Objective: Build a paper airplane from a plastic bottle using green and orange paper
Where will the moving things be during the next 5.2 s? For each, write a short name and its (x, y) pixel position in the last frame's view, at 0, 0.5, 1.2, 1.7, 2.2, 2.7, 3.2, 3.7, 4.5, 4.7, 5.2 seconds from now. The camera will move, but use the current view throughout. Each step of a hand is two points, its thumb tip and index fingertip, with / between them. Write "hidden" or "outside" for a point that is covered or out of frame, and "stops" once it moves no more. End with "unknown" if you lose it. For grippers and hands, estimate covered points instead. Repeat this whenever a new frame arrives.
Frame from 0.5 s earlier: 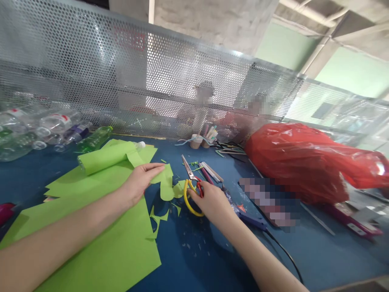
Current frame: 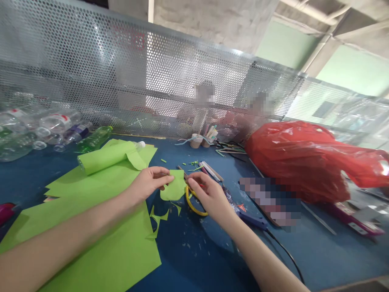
blue hot glue gun: (238, 208) (238, 208) (238, 208) (238, 208) (238, 208) (238, 208) (238, 208) (229, 204) (227, 218) (201, 214) (188, 207)
green paper strip with rounded end: (175, 182) (193, 181) (185, 212) (179, 211) (178, 213) (178, 212) (182, 223) stops
folded rounded green paper piece: (165, 193) (167, 188) (171, 188) stops
left hand: (176, 178)/(171, 176) (155, 195)/(170, 182) (172, 197)/(171, 195) (170, 199)/(170, 195) (169, 202)/(173, 196) (171, 202)/(175, 195) (171, 200)/(171, 196) (171, 195)/(166, 198) stops
right hand: (189, 180)/(187, 182) (196, 173)/(202, 172) (182, 200)/(181, 198) (177, 201)/(175, 202) (185, 193)/(181, 196) (182, 203)/(173, 203) (183, 210)/(176, 209) (232, 197)/(224, 191) (219, 222)/(217, 221) (196, 217)/(197, 230) (187, 211)/(191, 228)

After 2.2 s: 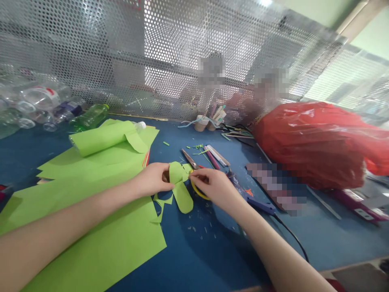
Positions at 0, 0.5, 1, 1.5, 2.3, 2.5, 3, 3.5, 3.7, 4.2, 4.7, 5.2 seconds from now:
blue hot glue gun: (242, 192) (242, 192) (242, 192) (240, 192) (243, 205) (217, 200) (204, 194) stops
green paper strip with rounded end: (183, 198) (184, 197) (187, 208) stops
left hand: (174, 186)/(178, 180) (175, 187)/(179, 180) (175, 185)/(176, 181) (176, 180)/(170, 183) (176, 181)/(169, 183) (176, 179)/(170, 184) stops
right hand: (191, 178)/(187, 180) (188, 187)/(178, 187) (188, 194)/(181, 193) (242, 183)/(233, 176) (229, 209)/(225, 207) (204, 203)/(204, 216) (194, 197)/(198, 214) (195, 196)/(200, 213) (195, 196)/(199, 213) (192, 196)/(194, 209) (192, 196)/(199, 212) (193, 195)/(203, 213)

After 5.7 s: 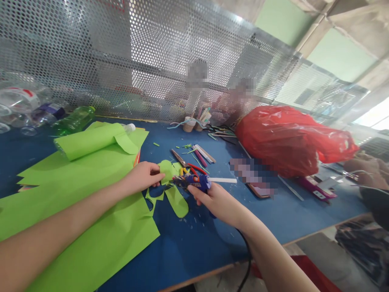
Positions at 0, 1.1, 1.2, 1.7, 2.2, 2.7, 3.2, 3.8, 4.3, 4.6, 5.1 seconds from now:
blue hot glue gun: (197, 182) (213, 184) (215, 190) (224, 184) (217, 178) stops
green paper strip with rounded end: (177, 202) (177, 202) (177, 202) (177, 202) (177, 202) (176, 202) (179, 203) (174, 194) (171, 183) (181, 176) (175, 183)
right hand: (189, 186)/(190, 196) (198, 189)/(197, 196) (202, 197)/(201, 190) (226, 194)/(227, 187) (196, 185)/(195, 185) (181, 190)/(176, 188) (179, 193)/(177, 190) (184, 183)/(172, 187) (183, 178)/(179, 181) (184, 181)/(182, 180) (181, 184)/(176, 185)

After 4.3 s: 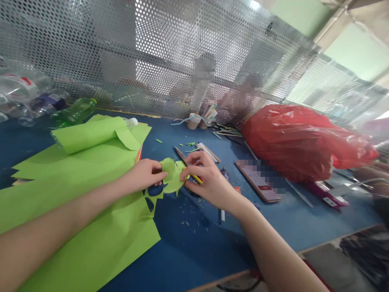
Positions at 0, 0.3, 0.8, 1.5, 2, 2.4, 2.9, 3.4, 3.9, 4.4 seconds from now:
green paper strip with rounded end: (174, 184) (185, 176) (179, 184) (177, 181) (176, 187) (176, 187) (176, 187) (176, 188) (177, 195) (176, 193)
left hand: (168, 175)/(163, 181) (168, 175)/(161, 181) (168, 175)/(162, 181) (168, 178)/(164, 180) (168, 179)/(166, 180) (167, 180)/(165, 181) (167, 180)/(166, 180) stops
right hand: (187, 179)/(182, 182) (188, 181)/(186, 181) (184, 184)/(179, 186) (183, 182)/(175, 183) (183, 185)/(173, 187) (181, 185)/(173, 189) (179, 186)/(173, 189) (182, 188)/(171, 187) (190, 182)/(176, 183) (188, 183)/(176, 185)

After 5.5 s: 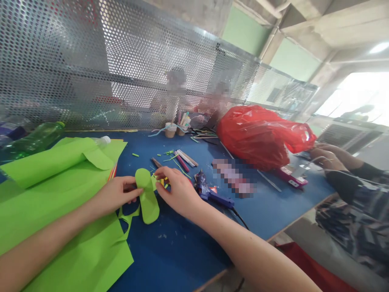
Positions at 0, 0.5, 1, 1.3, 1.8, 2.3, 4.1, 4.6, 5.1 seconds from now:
green paper strip with rounded end: (150, 207) (150, 194) (152, 189) (151, 191) (150, 197) (150, 195) (156, 193) (166, 177) (163, 178)
folded rounded green paper piece: (143, 179) (152, 169) (150, 162) (151, 161) (153, 165) (152, 162) (151, 164) (167, 149) (166, 151)
bottle wrapped in green paper: (55, 160) (55, 160) (55, 160) (55, 160) (55, 160) (55, 160) (50, 155) (102, 140) (140, 172)
left hand: (147, 192)/(147, 191) (147, 181)/(146, 180) (150, 181)/(148, 179) (150, 181)/(147, 178) (150, 178)/(149, 176) (147, 178)/(147, 177) (71, 161)/(52, 138) (103, 154)/(87, 134) (136, 191)/(140, 157)
right hand: (160, 184)/(155, 178) (155, 185)/(156, 180) (157, 182)/(157, 177) (156, 182)/(157, 178) (155, 177)/(158, 175) (155, 181)/(157, 178) (154, 174)/(160, 174) (170, 159)/(171, 159) (169, 161)/(170, 160)

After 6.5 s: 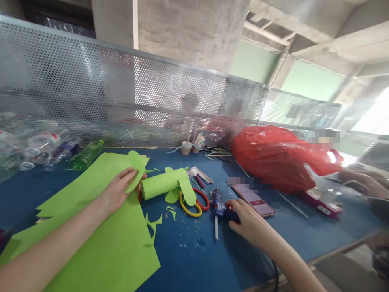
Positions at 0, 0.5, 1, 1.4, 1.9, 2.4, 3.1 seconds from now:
blue hot glue gun: (221, 208) (195, 203) (168, 203) (166, 199) (166, 198) (167, 195) (167, 195)
green paper strip with rounded end: (135, 178) (135, 180) (137, 186) stops
right hand: (235, 221)/(225, 206) (192, 211)/(191, 208) (166, 211)/(169, 226) (163, 209)/(168, 224) (162, 207)/(168, 222) (165, 202)/(169, 217) (164, 203)/(170, 218)

